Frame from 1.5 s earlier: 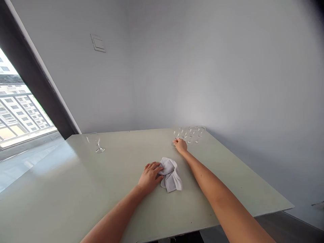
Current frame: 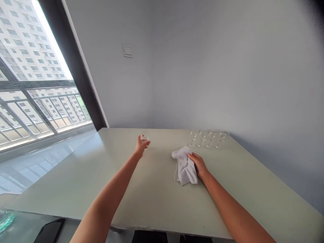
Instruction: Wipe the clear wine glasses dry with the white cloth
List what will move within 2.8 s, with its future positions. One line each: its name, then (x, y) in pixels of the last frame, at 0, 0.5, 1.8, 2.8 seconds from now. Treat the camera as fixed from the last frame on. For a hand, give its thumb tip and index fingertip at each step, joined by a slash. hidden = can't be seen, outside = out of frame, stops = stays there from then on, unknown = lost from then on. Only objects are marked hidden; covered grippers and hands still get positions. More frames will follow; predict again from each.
white cloth: (185, 167) (175, 165) (176, 171) (179, 175)
clear wine glass: (144, 140) (163, 156) (173, 161) (175, 165)
left hand: (150, 141)/(145, 136) (167, 160)/(166, 150) (174, 166)/(172, 157) (171, 168)/(171, 168)
right hand: (188, 154)/(189, 157) (176, 163)/(172, 161) (179, 168)/(176, 167) (182, 173)/(179, 171)

